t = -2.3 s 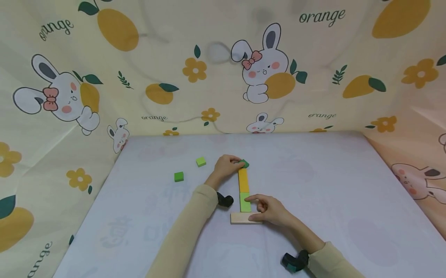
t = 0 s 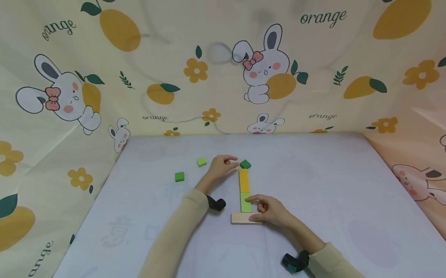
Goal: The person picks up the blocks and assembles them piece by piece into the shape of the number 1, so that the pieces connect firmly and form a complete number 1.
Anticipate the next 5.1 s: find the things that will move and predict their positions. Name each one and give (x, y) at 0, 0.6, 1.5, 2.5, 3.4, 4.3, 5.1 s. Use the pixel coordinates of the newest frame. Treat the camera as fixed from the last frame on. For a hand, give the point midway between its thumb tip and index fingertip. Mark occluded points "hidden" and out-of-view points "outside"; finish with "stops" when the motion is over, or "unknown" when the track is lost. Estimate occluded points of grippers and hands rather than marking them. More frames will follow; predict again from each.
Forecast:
green square block: (180, 177) (180, 177) (180, 177) (180, 177) (180, 177) (180, 176) (188, 171)
left hand: (242, 162) (236, 167) (217, 172) (187, 172) (183, 176) (183, 177) (192, 173)

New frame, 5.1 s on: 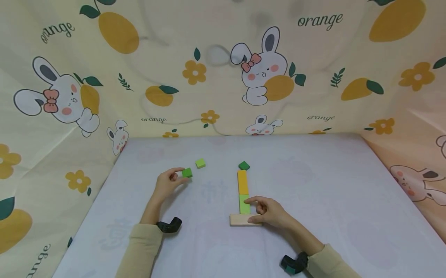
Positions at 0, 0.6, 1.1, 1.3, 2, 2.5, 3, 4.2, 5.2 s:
green square block: (187, 173) (199, 172) (206, 170) (208, 170) (217, 167) (222, 165) (229, 165) (234, 166) (235, 168)
left hand: (190, 174) (202, 174) (209, 172) (211, 171) (219, 169) (225, 166) (232, 167) (239, 167) (238, 168)

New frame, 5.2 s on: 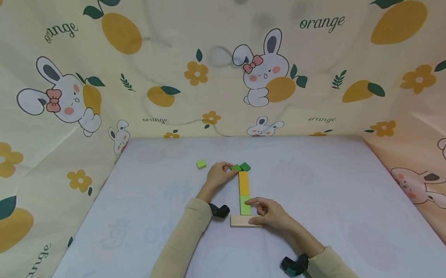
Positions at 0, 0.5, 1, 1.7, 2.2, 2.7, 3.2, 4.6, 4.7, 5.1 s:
left hand: (239, 169) (239, 168) (239, 168) (240, 168) (240, 167) (239, 167) (234, 169) (209, 167) (208, 167) (204, 164)

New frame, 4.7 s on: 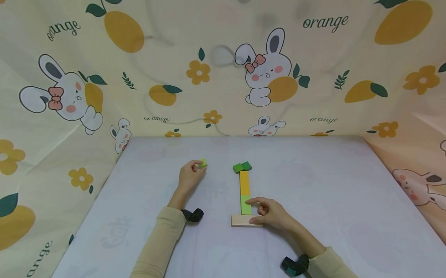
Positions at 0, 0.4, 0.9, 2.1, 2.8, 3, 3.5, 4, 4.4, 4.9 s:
light green square block: (203, 164) (203, 164) (202, 163) (204, 163) (210, 163) (213, 164) (219, 165) (226, 167) (229, 168) (231, 170)
left hand: (209, 166) (205, 163) (205, 164) (206, 164) (214, 164) (216, 164) (222, 167) (230, 168) (233, 169) (234, 171)

